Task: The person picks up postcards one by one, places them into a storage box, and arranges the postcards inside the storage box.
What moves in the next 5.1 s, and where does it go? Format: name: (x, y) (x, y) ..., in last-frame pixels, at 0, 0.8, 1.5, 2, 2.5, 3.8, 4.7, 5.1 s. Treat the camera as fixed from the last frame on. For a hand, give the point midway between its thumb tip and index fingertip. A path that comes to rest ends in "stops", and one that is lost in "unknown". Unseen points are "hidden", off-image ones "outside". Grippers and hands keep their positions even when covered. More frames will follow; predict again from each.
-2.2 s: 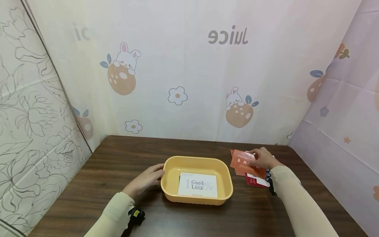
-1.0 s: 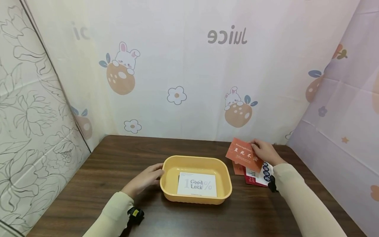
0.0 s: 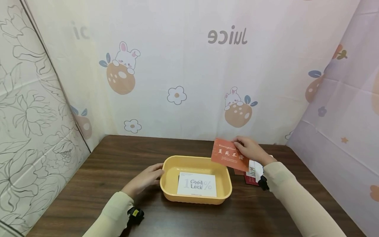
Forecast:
orange postcard with white lettering: (230, 155) (217, 161) (205, 168) (201, 173) (197, 179) (197, 185) stops
right hand: (238, 144) (224, 149) (214, 157) (209, 161) (205, 165) (204, 174) (210, 165) (221, 156)

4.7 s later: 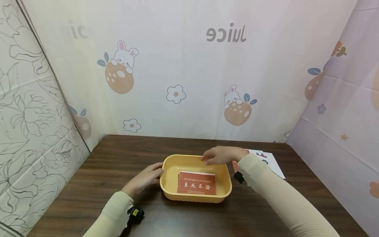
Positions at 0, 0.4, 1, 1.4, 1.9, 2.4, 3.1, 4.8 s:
right hand: (210, 164) (221, 154) (243, 154) (261, 158) (275, 166) (279, 169) (276, 170) unknown

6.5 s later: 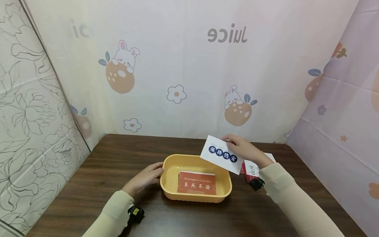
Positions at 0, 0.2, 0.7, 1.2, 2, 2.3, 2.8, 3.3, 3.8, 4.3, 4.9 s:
white postcard with blue circles: (223, 155) (219, 156) (206, 163) (201, 171) (198, 180) (198, 180) (198, 181) stops
right hand: (229, 143) (224, 144) (212, 152) (206, 160) (203, 168) (203, 169) (201, 173) (200, 175) (200, 173) (213, 160) (236, 157)

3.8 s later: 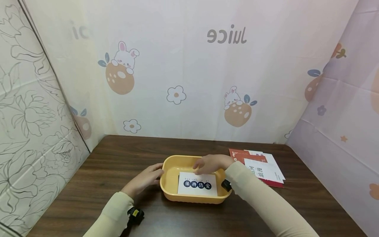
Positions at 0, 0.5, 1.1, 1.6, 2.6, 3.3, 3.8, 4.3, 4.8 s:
right hand: (200, 174) (213, 161) (236, 158) (253, 161) (263, 166) (265, 165) (268, 159) (269, 156) (262, 152)

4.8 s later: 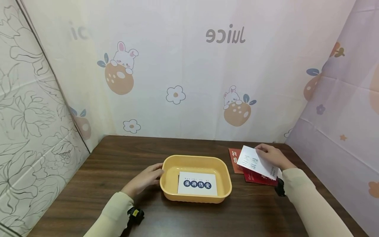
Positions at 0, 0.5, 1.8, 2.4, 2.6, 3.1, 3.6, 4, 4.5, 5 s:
white postcard with black characters: (258, 163) (249, 157) (215, 158) (204, 164) (201, 168) (198, 176) (196, 179) (197, 181) (197, 183) (197, 184)
right hand: (262, 151) (253, 145) (219, 147) (207, 152) (204, 157) (201, 164) (200, 167) (200, 171) (199, 175) (199, 177)

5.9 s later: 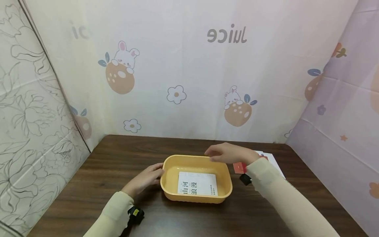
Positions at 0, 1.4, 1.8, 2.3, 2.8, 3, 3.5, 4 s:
right hand: (213, 160) (262, 167) (264, 169) (263, 170) (263, 170) (263, 170) (263, 166) (263, 158)

